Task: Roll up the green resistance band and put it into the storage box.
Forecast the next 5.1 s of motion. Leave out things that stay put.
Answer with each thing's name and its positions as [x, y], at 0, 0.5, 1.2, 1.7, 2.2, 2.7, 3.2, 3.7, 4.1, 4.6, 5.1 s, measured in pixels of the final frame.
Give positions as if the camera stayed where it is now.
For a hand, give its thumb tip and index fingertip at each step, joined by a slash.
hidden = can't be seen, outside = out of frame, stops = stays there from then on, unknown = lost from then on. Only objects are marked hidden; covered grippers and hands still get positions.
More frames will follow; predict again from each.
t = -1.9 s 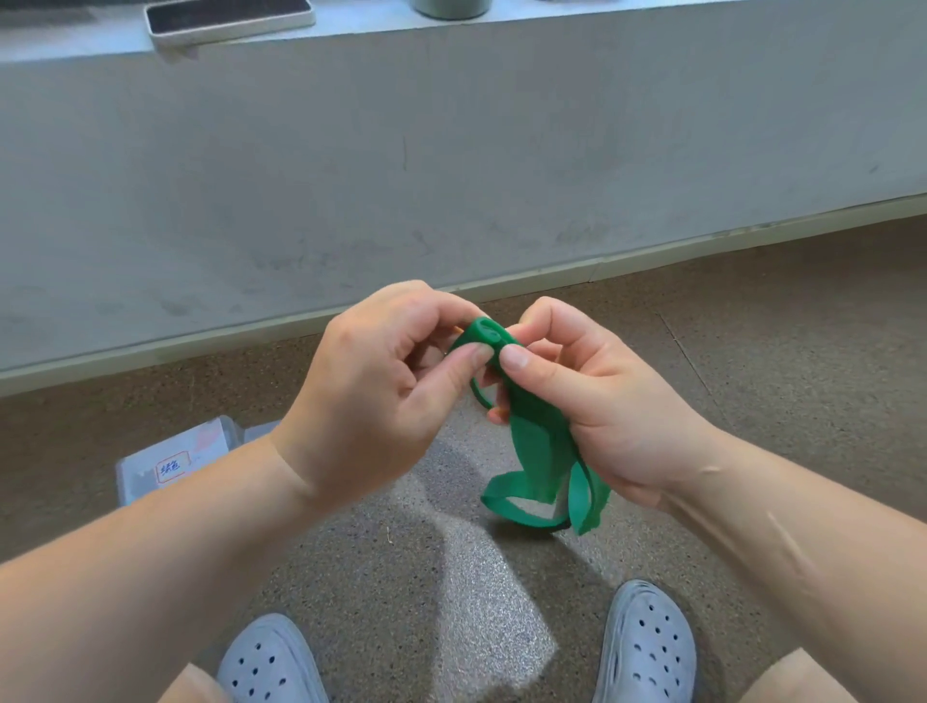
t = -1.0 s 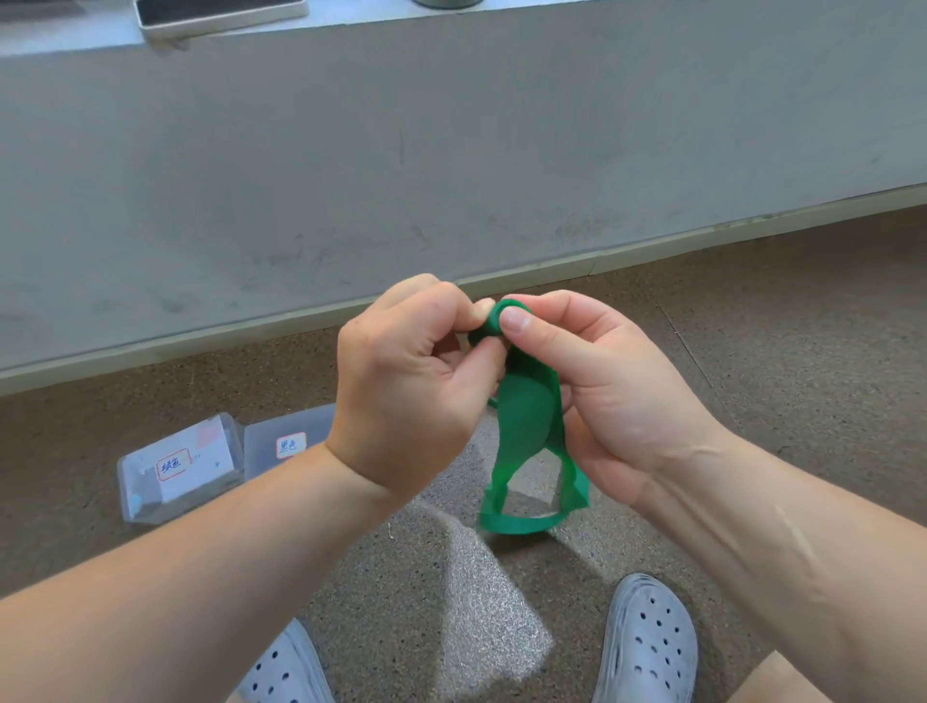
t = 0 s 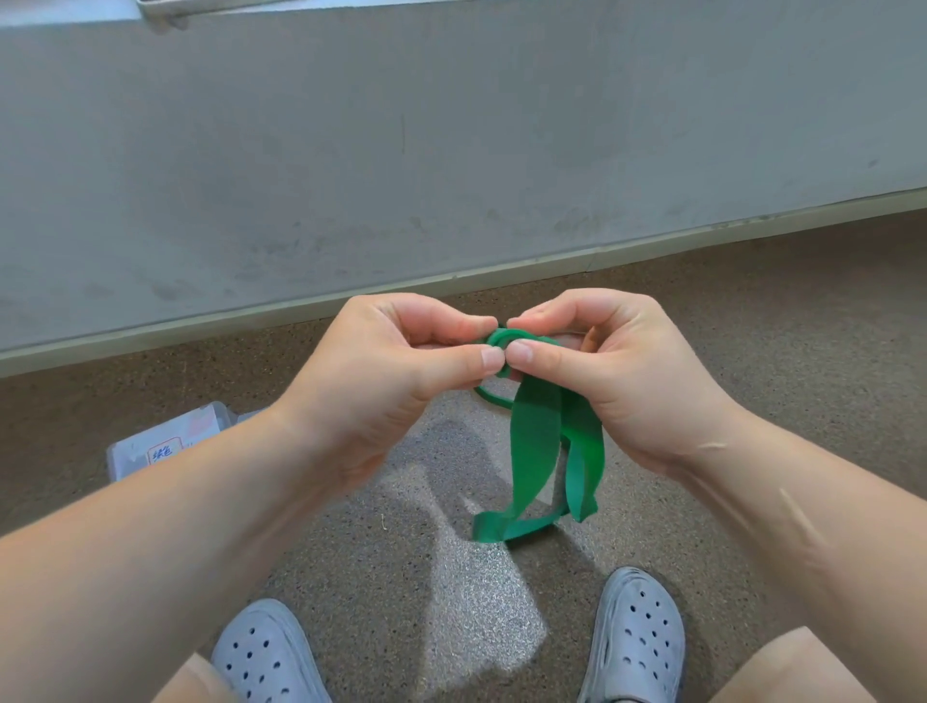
green resistance band: [537, 423] [541, 415] [532, 402] [533, 415] [541, 404] [518, 389] [522, 402] [525, 415] [532, 410] [562, 397] [539, 394]
left hand: [496, 366]/[494, 334] [496, 337]/[494, 315] [488, 307]/[485, 299] [508, 363]/[486, 348] [512, 337]/[513, 301] [498, 304]/[500, 280] [512, 340]/[485, 333] [501, 350]/[504, 316] [505, 346]/[511, 306] [494, 332]/[498, 301] [498, 324]/[496, 292]
right hand: [517, 361]/[520, 341] [502, 361]/[511, 326] [494, 347]/[523, 329] [510, 356]/[521, 333] [507, 332]/[531, 323] [503, 334]/[533, 306] [523, 335]/[519, 303] [508, 346]/[525, 314] [513, 338]/[520, 324] [523, 350]/[518, 314] [522, 351]/[527, 323]

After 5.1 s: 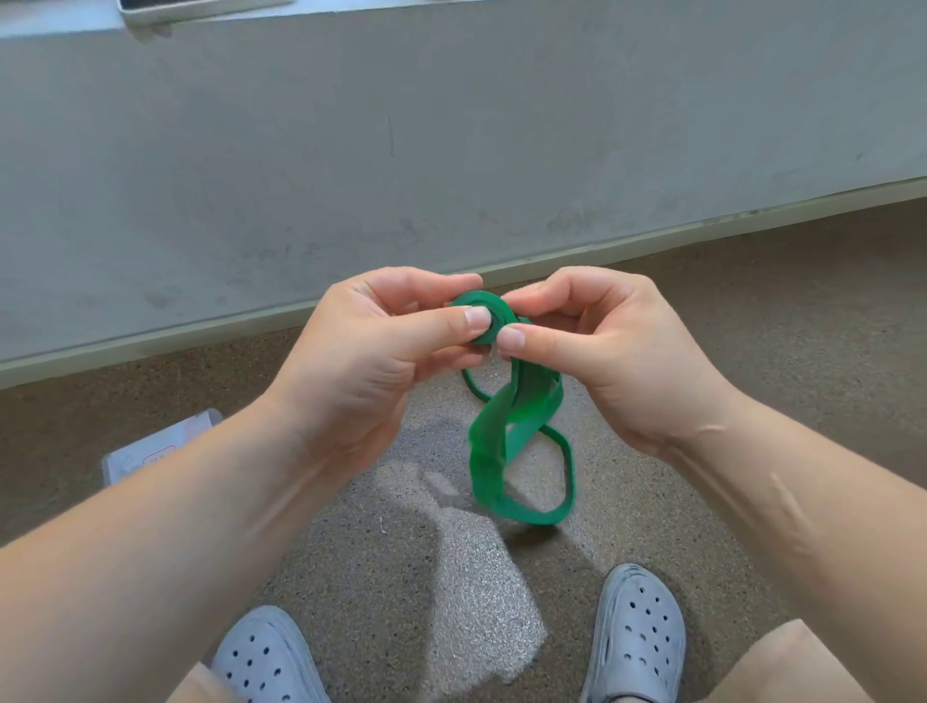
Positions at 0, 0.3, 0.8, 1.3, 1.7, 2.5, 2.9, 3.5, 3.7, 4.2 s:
green resistance band: [527, 393] [529, 402] [546, 393] [511, 391] [546, 403] [528, 379] [541, 403] [518, 379] [536, 384] [532, 382]
left hand: [484, 324]/[483, 292] [498, 336]/[494, 301] [509, 331]/[493, 289] [470, 294]/[458, 270] [505, 354]/[476, 340] [499, 312]/[492, 270] [497, 353]/[486, 317] [475, 316]/[482, 275] [477, 320]/[480, 280] [474, 307]/[472, 270]
right hand: [509, 350]/[515, 323] [505, 368]/[513, 309] [517, 343]/[506, 307] [480, 336]/[492, 306] [520, 335]/[500, 298] [517, 318]/[527, 298] [513, 343]/[512, 315] [505, 342]/[516, 297] [514, 335]/[519, 301] [502, 341]/[510, 304]

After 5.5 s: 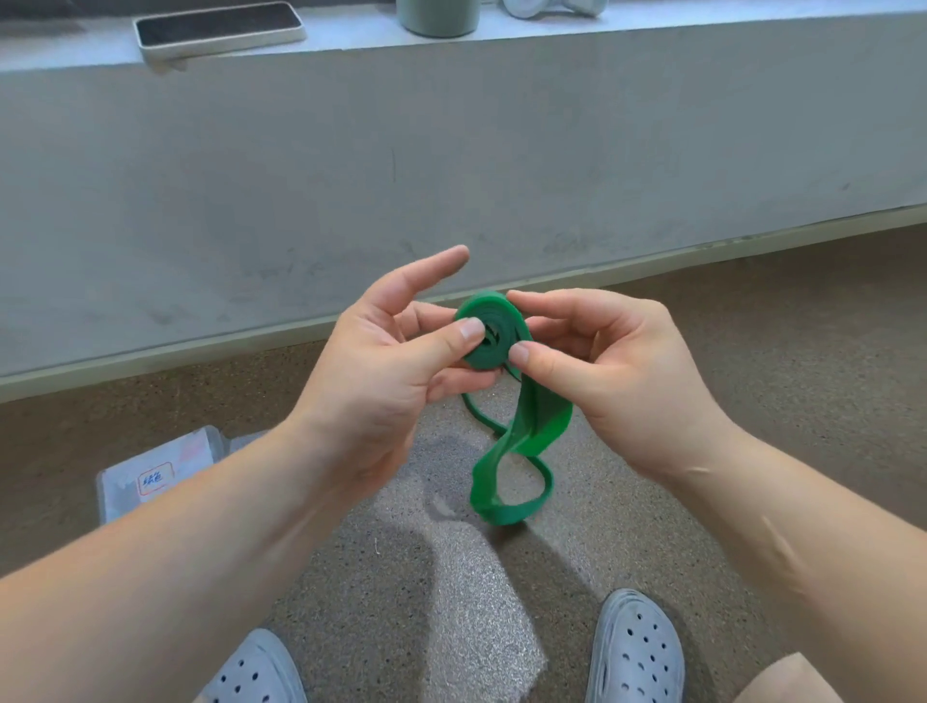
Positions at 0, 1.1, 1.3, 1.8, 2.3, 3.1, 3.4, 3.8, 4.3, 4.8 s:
green resistance band: [532, 391] [501, 437] [509, 354] [515, 446] [513, 445] [538, 439] [524, 448] [503, 456] [478, 384] [519, 435]
left hand: [477, 329]/[472, 258] [441, 375]/[457, 328] [444, 371]/[462, 314] [460, 375]/[463, 339] [483, 446]/[489, 382] [457, 367]/[465, 329] [478, 384]/[469, 345] [486, 434]/[509, 380] [461, 364]/[454, 317] [489, 400]/[451, 367]
right hand: [513, 353]/[508, 301] [478, 406]/[488, 344] [496, 371]/[501, 326] [502, 402]/[505, 352] [520, 424]/[498, 378] [505, 394]/[506, 351] [522, 384]/[512, 336] [502, 417]/[518, 396] [516, 388]/[499, 331] [515, 395]/[508, 324]

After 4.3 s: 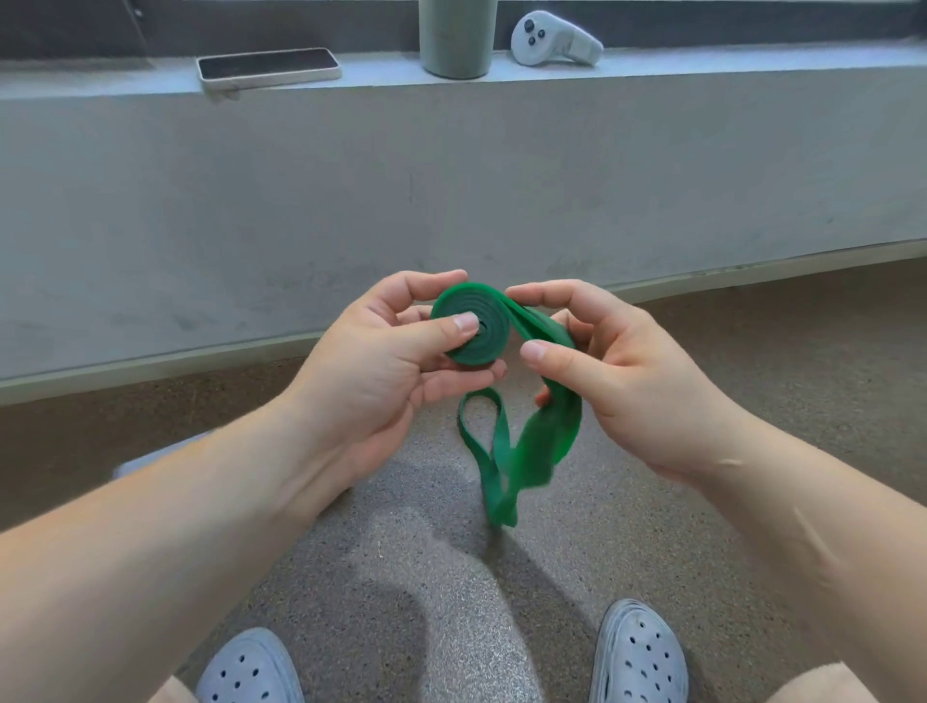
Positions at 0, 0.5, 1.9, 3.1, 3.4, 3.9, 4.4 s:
green resistance band: [490, 345] [525, 386] [496, 331] [482, 409] [492, 409] [489, 407] [521, 415]
left hand: [476, 325]/[471, 286] [500, 348]/[468, 324] [440, 296]/[415, 280] [462, 326]/[439, 309] [455, 317]/[430, 305] [454, 297]/[430, 299] [482, 338]/[438, 337]
right hand: [522, 350]/[508, 301] [521, 355]/[516, 296] [504, 429]/[523, 307] [514, 338]/[503, 284] [488, 363]/[481, 307] [486, 361]/[491, 290] [509, 346]/[500, 282]

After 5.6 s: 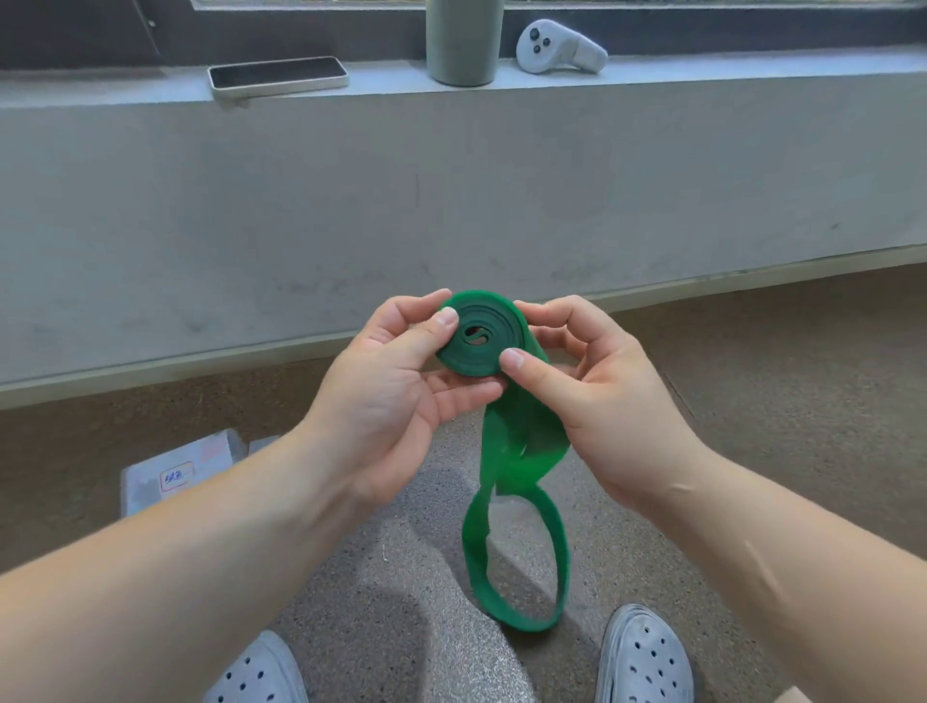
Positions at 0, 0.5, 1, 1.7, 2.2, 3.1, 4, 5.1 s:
green resistance band: [511, 413] [537, 426] [496, 389] [415, 329] [455, 317] [477, 364] [474, 375] [486, 384]
left hand: [456, 316]/[456, 299] [495, 347]/[512, 315] [452, 308]/[464, 287] [301, 295]/[303, 285] [393, 292]/[405, 278] [451, 329]/[469, 308] [457, 330]/[474, 299] [473, 334]/[476, 312]
right hand: [503, 360]/[511, 327] [508, 367]/[512, 325] [519, 399]/[514, 353] [563, 352]/[557, 381] [599, 378]/[623, 312] [542, 342]/[530, 356] [494, 370]/[495, 318] [498, 379]/[523, 362]

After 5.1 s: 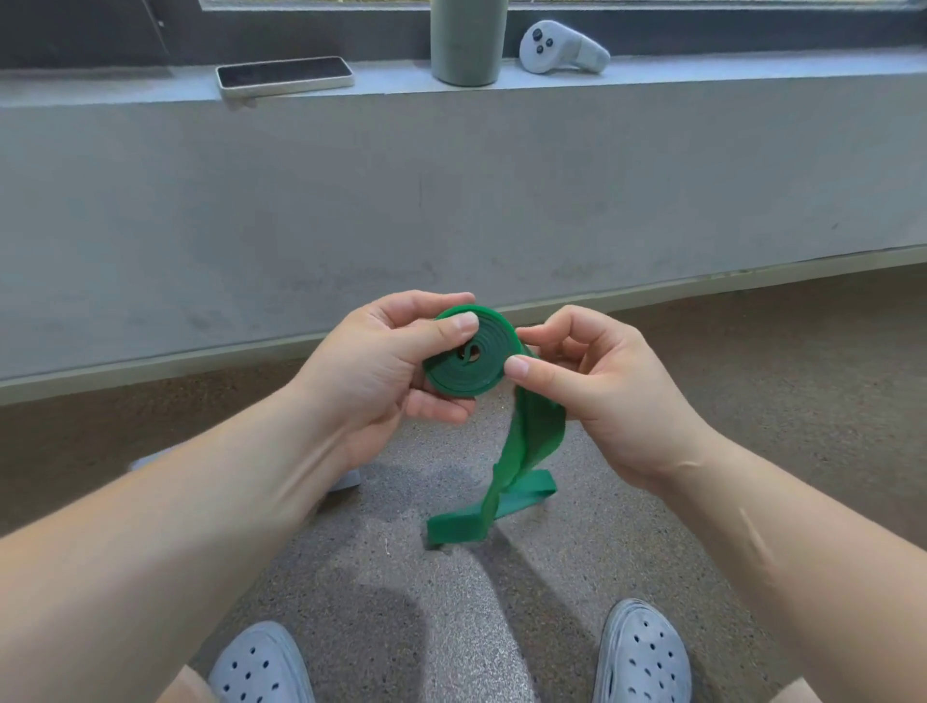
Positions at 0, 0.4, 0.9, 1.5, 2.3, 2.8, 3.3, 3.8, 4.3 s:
green resistance band: [490, 377] [507, 379] [504, 416] [482, 345] [482, 352] [486, 356] [475, 355] [472, 360] [498, 398]
left hand: [477, 328]/[481, 307] [484, 335]/[468, 328] [502, 380]/[527, 329] [459, 310]/[468, 278] [454, 315]/[445, 289] [459, 321]/[473, 275] [465, 319]/[463, 287] [464, 315]/[455, 291] [466, 361]/[498, 317]
right hand: [502, 371]/[526, 356] [529, 346]/[526, 318] [513, 379]/[526, 354] [523, 333]/[523, 296] [504, 349]/[513, 312] [513, 349]/[514, 308] [529, 359]/[523, 318] [490, 362]/[510, 339] [526, 376]/[515, 335]

